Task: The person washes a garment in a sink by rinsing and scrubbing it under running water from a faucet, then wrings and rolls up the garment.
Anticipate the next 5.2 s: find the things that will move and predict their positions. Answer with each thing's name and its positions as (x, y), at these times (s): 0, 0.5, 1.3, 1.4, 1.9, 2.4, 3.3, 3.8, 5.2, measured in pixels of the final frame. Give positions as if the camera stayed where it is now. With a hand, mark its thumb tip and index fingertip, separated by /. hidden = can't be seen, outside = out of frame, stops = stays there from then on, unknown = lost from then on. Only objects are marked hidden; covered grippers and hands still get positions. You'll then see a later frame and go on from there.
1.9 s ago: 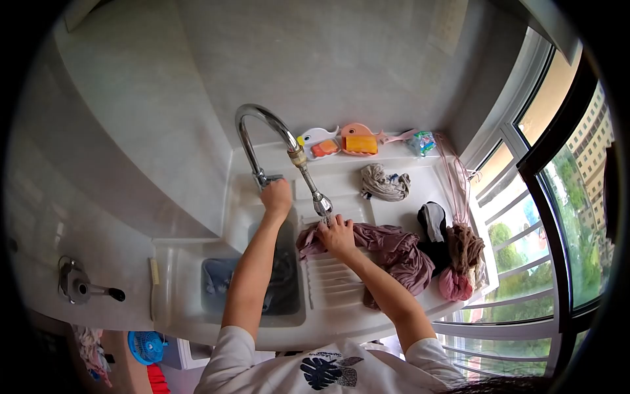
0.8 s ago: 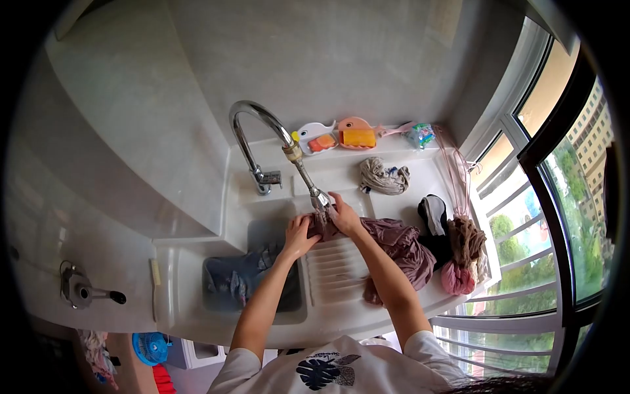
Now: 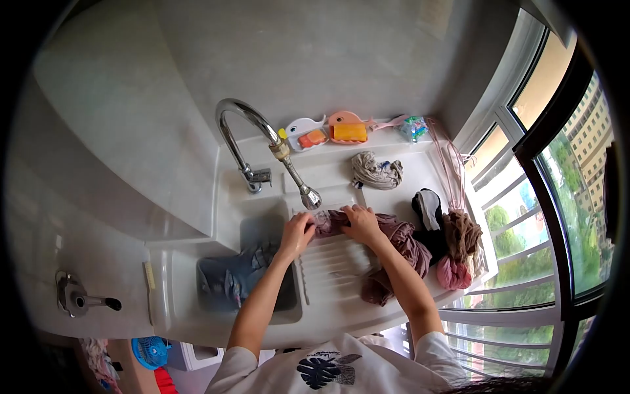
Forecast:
left hand: (312, 227)/(310, 217) (299, 205)/(292, 193) (305, 229)/(309, 212) (304, 231)/(304, 214) (312, 226)/(302, 211) (305, 207)/(321, 204) (317, 215)/(317, 204) (311, 224)/(313, 204) (315, 228)/(317, 215)
right hand: (348, 218)/(347, 212) (340, 210)/(346, 212) (339, 245)/(335, 222) (347, 236)/(345, 216) (338, 238)/(334, 214) (307, 244)/(305, 231) (326, 200)/(335, 193) (324, 244)/(327, 218) (345, 245)/(334, 218)

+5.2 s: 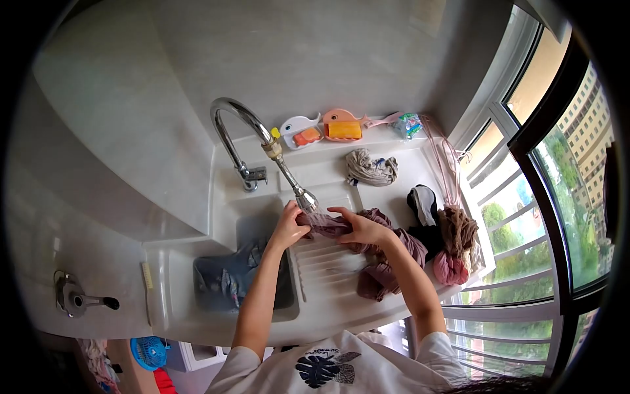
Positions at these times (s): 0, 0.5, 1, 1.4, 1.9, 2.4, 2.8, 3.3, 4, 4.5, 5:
mauve garment: (378, 241) (369, 239) (368, 237) (379, 239) (382, 239) (380, 240) (378, 236) (379, 238) (351, 262) (352, 260) (360, 254)
left hand: (311, 225)/(312, 212) (310, 233)/(309, 224) (294, 217)/(306, 207) (315, 209)/(329, 204) (302, 212)/(313, 211) (314, 211)/(324, 209) (288, 207)/(301, 200) (314, 210)/(328, 208) (317, 246)/(301, 232) (318, 258)/(303, 235) (321, 256)/(308, 233)
right hand: (341, 241)/(329, 214) (350, 207)/(346, 201) (345, 203)/(340, 195) (328, 201)/(337, 188) (295, 236)/(304, 223) (306, 219)/(317, 214) (334, 221)/(333, 211) (315, 215)/(330, 209) (334, 222)/(338, 212) (340, 189)/(345, 188) (312, 213)/(318, 208)

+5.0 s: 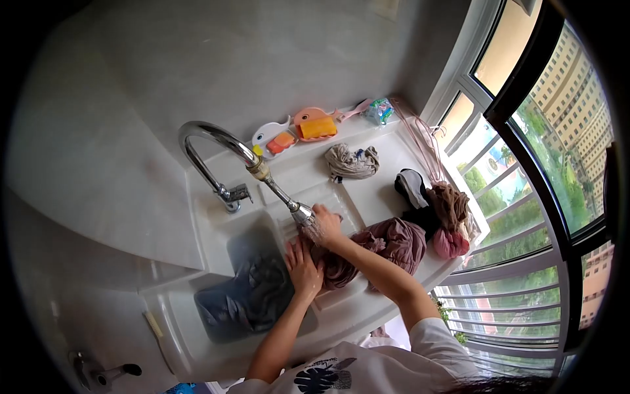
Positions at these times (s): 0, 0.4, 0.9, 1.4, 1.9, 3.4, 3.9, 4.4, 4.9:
left hand: (323, 262)/(305, 242) (323, 260)/(303, 241) (323, 263)/(303, 242) (309, 257)/(313, 246) (311, 266)/(294, 245) (321, 270)/(304, 245) (320, 270)/(309, 246) (323, 261)/(317, 244) (323, 272)/(306, 251)
right hand: (306, 222)/(310, 215) (299, 246)/(304, 235) (307, 232)/(312, 222) (315, 225)/(316, 213) (328, 275)/(330, 254) (295, 235)/(302, 220) (303, 238)/(309, 224) (333, 217)/(339, 203) (313, 220)/(315, 199)

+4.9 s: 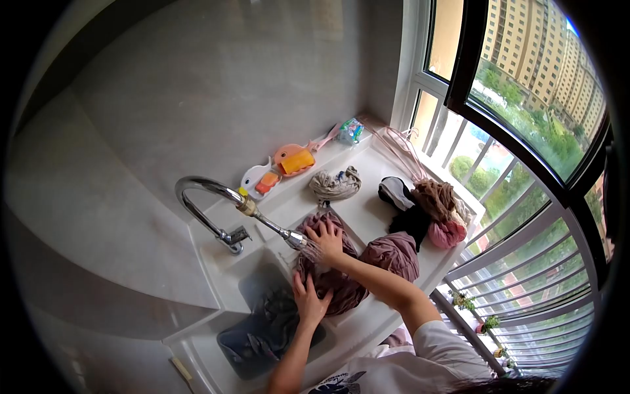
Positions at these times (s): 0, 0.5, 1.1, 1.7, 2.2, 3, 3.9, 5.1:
mauve garment: (356, 271) (357, 274) (362, 273) (359, 276) (357, 269) (375, 268) (358, 272) (368, 266)
left hand: (329, 290)/(310, 274) (310, 291)/(304, 278) (319, 276)/(303, 263) (323, 283)/(302, 263) (325, 258)/(327, 243) (306, 243)/(315, 235) (311, 277)/(295, 265) (299, 243)/(314, 237)
right hand: (311, 245)/(308, 226) (306, 240)/(306, 214) (311, 252)/(311, 243) (324, 238)/(324, 223) (343, 188)/(335, 190) (302, 251)/(303, 238) (328, 246)/(328, 214) (313, 241)/(316, 226)

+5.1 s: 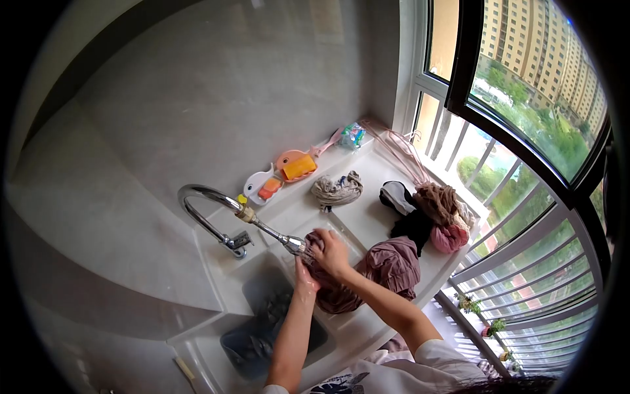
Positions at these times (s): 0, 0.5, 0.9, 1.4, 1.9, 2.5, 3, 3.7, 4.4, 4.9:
mauve garment: (368, 271) (377, 270) (377, 272) (376, 270) (364, 275) (374, 273) (363, 275) (356, 264) (350, 266) (359, 266)
left hand: (299, 248)/(314, 242) (303, 249)/(312, 239) (297, 251)/(312, 243) (303, 250)/(317, 245) (294, 249)/(307, 246) (291, 253)/(303, 245) (301, 241)/(312, 239) (280, 239)/(283, 238) (288, 262)/(299, 262) (278, 254)/(292, 245)
right hand: (312, 246)/(316, 231) (298, 285)/(296, 271) (298, 272)/(301, 262) (300, 246)/(304, 242) (330, 222)/(312, 225) (291, 285)/(291, 272) (314, 239)/(321, 234) (336, 253)/(338, 245) (362, 213)/(345, 209) (325, 247)/(330, 237)

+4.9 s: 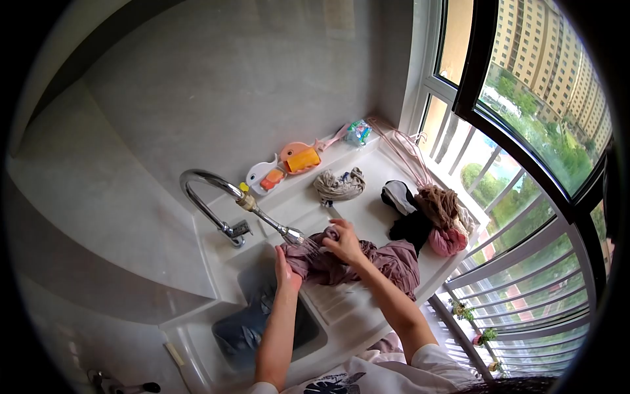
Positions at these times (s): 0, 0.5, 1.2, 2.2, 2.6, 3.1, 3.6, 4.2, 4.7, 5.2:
mauve garment: (356, 263) (371, 263) (373, 263) (372, 264) (371, 264) (363, 264) (360, 244) (363, 262) (343, 269) (346, 265)
left hand: (276, 245)/(290, 237) (300, 237)/(317, 232) (302, 240)/(313, 240) (293, 237)/(304, 231) (299, 249)/(308, 251) (301, 257)/(306, 242) (352, 261)/(334, 242) (335, 250)/(341, 244) (300, 271)/(300, 267) (296, 267)/(296, 254)
right hand: (324, 241)/(329, 231) (293, 270)/(294, 250) (297, 254)/(307, 249) (293, 271)/(297, 258) (295, 269)/(299, 255) (318, 252)/(321, 247) (368, 194)/(356, 196) (390, 204)/(384, 204) (348, 227)/(346, 210) (357, 232)/(359, 225)

